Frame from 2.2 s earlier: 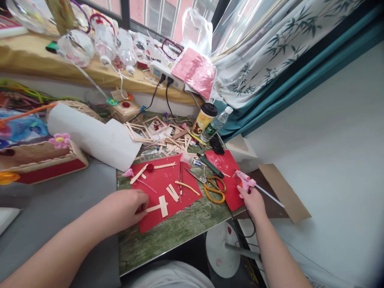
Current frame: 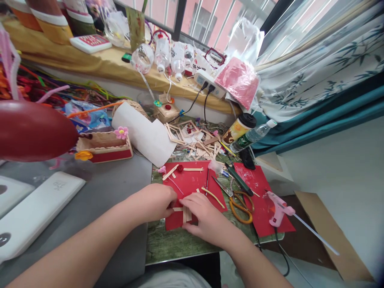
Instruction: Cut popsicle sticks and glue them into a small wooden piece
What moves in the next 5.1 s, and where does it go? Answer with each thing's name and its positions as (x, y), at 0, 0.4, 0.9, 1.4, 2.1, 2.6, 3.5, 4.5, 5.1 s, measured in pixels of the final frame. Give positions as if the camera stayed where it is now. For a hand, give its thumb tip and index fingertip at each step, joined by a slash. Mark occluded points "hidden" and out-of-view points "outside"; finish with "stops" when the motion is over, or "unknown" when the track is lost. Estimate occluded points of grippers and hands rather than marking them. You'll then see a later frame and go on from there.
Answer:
T-shaped popsicle stick sign: (184, 213) (186, 212) (190, 211) stops
left hand: (172, 210)/(169, 210) (178, 214)/(176, 207) (185, 223)/(186, 205) (187, 217)/(187, 204) (186, 215)/(188, 207) (185, 216)/(185, 207) (186, 215)/(187, 208) (177, 208)/(175, 203) (175, 206)/(173, 206)
right hand: (185, 226)/(178, 204) (194, 226)/(189, 200) (193, 226)/(191, 198) (194, 222)/(192, 198) (194, 222)/(193, 199) (195, 219)/(192, 215) (195, 220)/(191, 213) (188, 223)/(188, 205) (188, 222)/(189, 216)

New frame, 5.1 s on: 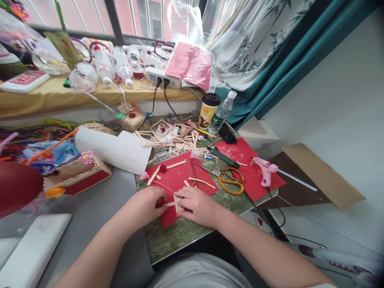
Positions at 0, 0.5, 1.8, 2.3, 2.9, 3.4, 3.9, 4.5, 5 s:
pink hot glue gun: (266, 169) (266, 169) (264, 166) (264, 167) (273, 169) (203, 199) (191, 204) stops
T-shaped popsicle stick sign: (178, 204) (178, 203) (177, 202) (176, 203) (172, 193) (175, 200) stops
short popsicle stick piece: (181, 205) (181, 204) (180, 201) (178, 202) (175, 194) (177, 200) (178, 197) stops
right hand: (178, 216)/(178, 209) (179, 215)/(177, 205) (260, 176)/(268, 174) (259, 173)/(261, 173) (261, 174)/(261, 178) (203, 206)/(199, 196) (192, 211)/(187, 200) stops

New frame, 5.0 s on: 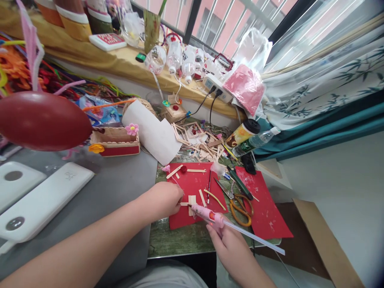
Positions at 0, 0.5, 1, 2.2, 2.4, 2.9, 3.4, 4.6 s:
pink hot glue gun: (209, 217) (257, 206) (276, 207) stops
short popsicle stick piece: (202, 198) (202, 198) (202, 198) (202, 198) (203, 198) (202, 196) (201, 196) (187, 207)
left hand: (176, 202)/(174, 204) (177, 202)/(175, 204) (180, 201)/(179, 204) (181, 201)/(180, 203) (180, 202)/(179, 204) (179, 201)/(178, 203) (179, 200)/(177, 203) (180, 202)/(183, 205)
right hand: (209, 224)/(202, 212) (249, 211)/(248, 209) (269, 209)/(267, 206) (210, 210)/(203, 192) (207, 209)/(201, 189) (207, 207)/(201, 187) (203, 207)/(201, 188) (190, 217)/(187, 199)

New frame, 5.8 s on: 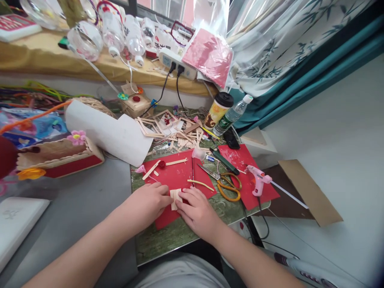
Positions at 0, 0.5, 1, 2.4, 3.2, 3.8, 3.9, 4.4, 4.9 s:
T-shaped popsicle stick sign: (175, 199) (176, 200) (178, 199) (187, 200) (192, 197) (172, 169) (175, 173) (189, 192) (181, 192)
left hand: (166, 202)/(169, 209) (169, 203)/(173, 207) (172, 205)/(176, 204) (171, 200)/(173, 203) (184, 206)/(178, 203) (166, 179)/(160, 185) (165, 183)/(162, 188) (174, 197)/(176, 192) (178, 189)/(175, 192)
right hand: (181, 209)/(174, 204) (181, 213)/(175, 203) (182, 216)/(175, 204) (194, 215)/(202, 193) (194, 203)/(198, 185) (233, 179)/(230, 177) (236, 176)/(239, 167) (190, 197)/(185, 202) (178, 197)/(179, 202)

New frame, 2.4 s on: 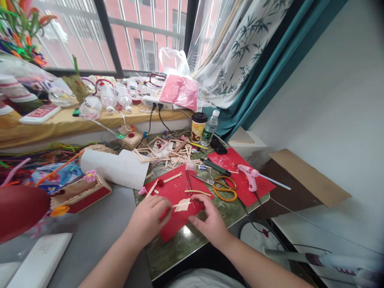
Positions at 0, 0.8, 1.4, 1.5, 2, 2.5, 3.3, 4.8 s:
T-shaped popsicle stick sign: (182, 206) (186, 202) (165, 183) (168, 185) (181, 197) (175, 200) (181, 209) (182, 210)
left hand: (168, 208)/(171, 210) (181, 211)/(176, 211) (162, 191)/(158, 198) (160, 195)/(159, 199) (169, 204)/(171, 200) (172, 197)/(171, 201) (177, 214)/(181, 207) (177, 230)/(183, 213)
right hand: (190, 217)/(193, 197) (188, 207)/(189, 191) (215, 179)/(212, 177) (217, 176)/(218, 168) (180, 200)/(180, 207) (173, 204)/(176, 209) (185, 214)/(189, 214) (187, 221)/(180, 208)

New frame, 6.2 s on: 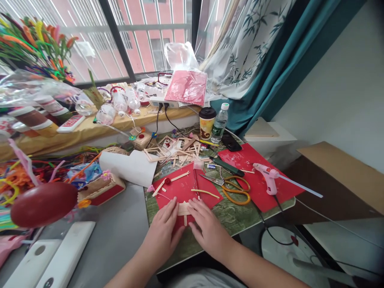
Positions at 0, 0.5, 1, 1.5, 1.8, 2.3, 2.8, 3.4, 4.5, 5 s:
left hand: (181, 228)/(182, 206) (174, 209)/(179, 208) (175, 213)/(178, 212) stops
right hand: (194, 223)/(186, 210) (182, 211)/(181, 210) (191, 204)/(189, 209) (193, 209)/(189, 205) (183, 212)/(182, 214) (188, 208)/(187, 210) (185, 213)/(184, 213) (190, 206)/(189, 210) (187, 207)/(186, 209) (190, 200)/(191, 204)

